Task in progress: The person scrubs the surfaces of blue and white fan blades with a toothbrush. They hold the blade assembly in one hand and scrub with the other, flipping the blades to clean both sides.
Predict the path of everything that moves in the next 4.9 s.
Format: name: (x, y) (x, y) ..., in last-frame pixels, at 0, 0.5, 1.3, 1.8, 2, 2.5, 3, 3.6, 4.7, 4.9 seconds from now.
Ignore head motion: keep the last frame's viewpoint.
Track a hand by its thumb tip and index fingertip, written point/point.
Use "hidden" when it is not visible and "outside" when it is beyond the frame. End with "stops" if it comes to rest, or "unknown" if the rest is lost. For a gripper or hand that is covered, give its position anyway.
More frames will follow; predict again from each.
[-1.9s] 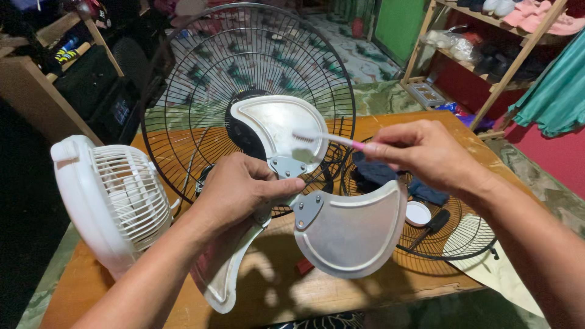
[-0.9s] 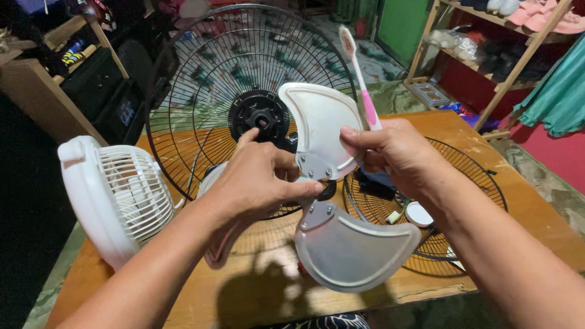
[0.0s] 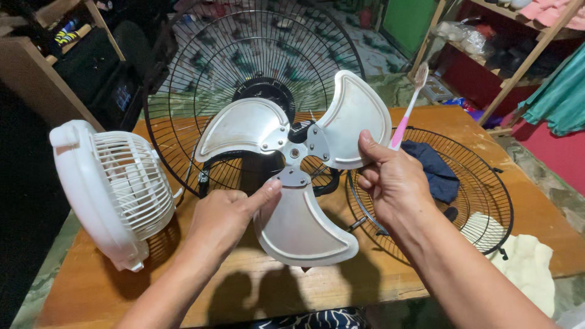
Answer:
blue and white three-blade fan propeller: (294, 154) (272, 175) (261, 180) (259, 183) (256, 183) stops
pink and white toothbrush: (402, 126) (372, 139) (349, 158) (358, 141) (357, 139) (351, 157) (358, 158) (388, 141) (372, 156) (349, 175)
left hand: (274, 188)/(248, 227) (264, 158)/(282, 156) (267, 169)/(270, 161) (266, 173)/(269, 163) (264, 173)/(267, 162) (266, 173)/(269, 163) (262, 168)/(265, 157) stops
right hand: (365, 133)/(369, 144) (340, 146)/(347, 162) (362, 163)/(369, 182) (368, 147)/(374, 170) (367, 146)/(371, 175) (364, 165)/(377, 189) (370, 169)/(375, 190) (395, 150)/(393, 175) (381, 163)/(384, 180) (358, 183)/(368, 200)

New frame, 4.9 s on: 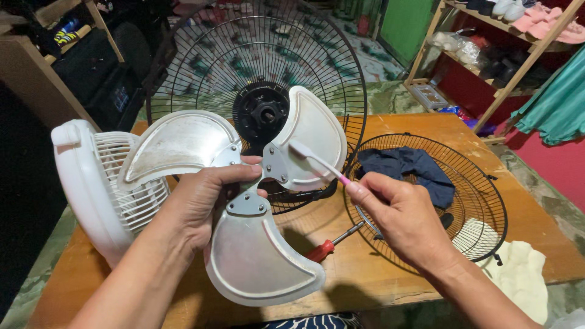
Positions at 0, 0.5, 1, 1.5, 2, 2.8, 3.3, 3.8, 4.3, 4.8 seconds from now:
pink and white toothbrush: (344, 179) (366, 161) (374, 142) (380, 173) (381, 160) (334, 185) (337, 176) (353, 165) (362, 160) (372, 153)
right hand: (352, 187)/(362, 204) (371, 166)/(374, 185) (378, 148)/(378, 172) (386, 177)/(391, 202) (385, 168)/(387, 193) (340, 192)/(357, 215) (344, 184)/(354, 203) (359, 173)/(368, 192) (366, 166)/(374, 191) (374, 158)/(378, 184)

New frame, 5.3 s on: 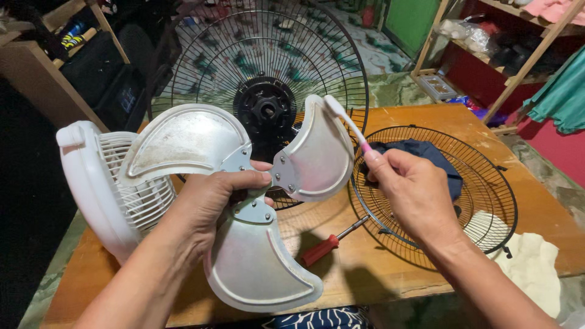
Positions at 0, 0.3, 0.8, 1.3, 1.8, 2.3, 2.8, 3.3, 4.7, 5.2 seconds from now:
blue and white three-blade fan propeller: (258, 190) (258, 191) (256, 188) (250, 180) (248, 175) (249, 175) (248, 175) (251, 180) (257, 195) (258, 196)
pink and white toothbrush: (366, 146) (363, 146) (377, 145) (370, 162) (370, 164) (363, 180) (373, 171) (383, 159) (368, 151) (363, 161)
left hand: (266, 177)/(267, 168) (268, 179)/(270, 169) (264, 177)/(266, 166) (255, 166)/(258, 157) (253, 161)/(256, 152) (253, 160)/(257, 152) (254, 161)/(259, 152) (257, 168)/(260, 158) (265, 182)/(268, 172) (267, 186)/(270, 176)
right hand: (370, 155)/(374, 180) (367, 154)/(372, 179) (381, 151)/(387, 181) (374, 171)/(381, 196) (377, 173)/(382, 190) (371, 190)/(383, 208) (379, 180)/(384, 196) (388, 167)/(392, 190) (373, 159)/(382, 180) (369, 170)/(382, 192)

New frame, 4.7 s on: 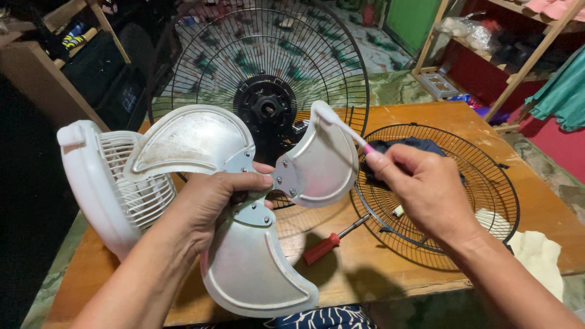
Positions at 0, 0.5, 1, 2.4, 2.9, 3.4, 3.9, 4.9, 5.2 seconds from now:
blue and white three-blade fan propeller: (258, 193) (259, 195) (257, 193) (251, 181) (250, 182) (252, 182) (253, 188) (258, 189) (252, 184)
pink and white toothbrush: (368, 149) (364, 159) (355, 181) (374, 170) (369, 167) (357, 163) (374, 153) (359, 163) (353, 178)
left hand: (266, 180)/(268, 170) (267, 184)/(271, 174) (266, 182)/(270, 173) (258, 168)/(261, 159) (258, 169)/(260, 161) (262, 169)/(263, 161) (262, 174)/(263, 166) (266, 177)/(267, 168) (260, 172)/(262, 163)
right hand: (374, 157)/(383, 178) (370, 168)/(383, 190) (362, 187)/(381, 202) (376, 177)/(389, 207) (373, 174)/(386, 202) (360, 170)/(380, 196) (376, 158)/(386, 187) (364, 170)/(379, 199) (358, 185)/(376, 213)

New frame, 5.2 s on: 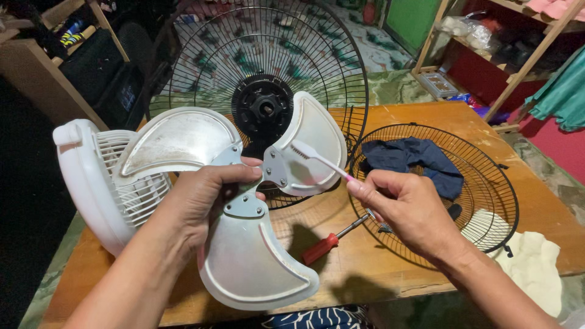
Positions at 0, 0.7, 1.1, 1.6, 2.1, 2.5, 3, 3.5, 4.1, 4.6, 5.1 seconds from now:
pink and white toothbrush: (349, 178) (369, 166) (361, 173) (376, 163) (377, 160) (372, 161) (353, 170) (370, 160) (355, 179) (376, 170) (373, 172)
right hand: (355, 186)/(373, 214) (370, 171)/(383, 204) (364, 179)/(381, 212) (377, 168)/(387, 200) (378, 165)/(394, 202) (373, 167)/(388, 201) (358, 178)/(376, 207) (369, 166)/(386, 201) (357, 184)/(371, 213) (377, 176)/(390, 209) (375, 179)/(388, 213)

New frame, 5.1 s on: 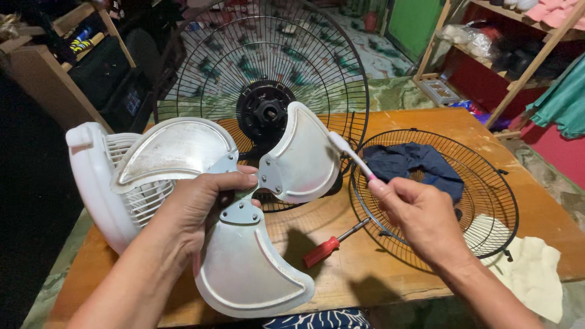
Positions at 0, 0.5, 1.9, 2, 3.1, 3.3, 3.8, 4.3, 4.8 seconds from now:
blue and white three-blade fan propeller: (244, 192) (245, 189) (249, 195) (252, 197) (363, 216) (365, 214) (383, 192) (326, 179) (282, 180)
pink and white toothbrush: (372, 177) (355, 185) (363, 167) (342, 184) (440, 204) (450, 193) (512, 177) (448, 172) (431, 162)
left hand: (253, 181)/(254, 172) (255, 178)/(254, 169) (258, 185)/(259, 178) (261, 186)/(263, 179) (356, 226)/(358, 214) (351, 222)/(368, 204) (318, 208)/(317, 196) (306, 203)/(317, 196) (287, 195)/(284, 195)
right hand: (374, 184)/(388, 217) (359, 190)/(367, 216) (365, 175)/(370, 186) (347, 188)/(357, 201) (439, 168)/(432, 198) (438, 189)/(443, 195) (499, 181)/(498, 189) (433, 177)/(430, 181) (436, 157)/(406, 177)

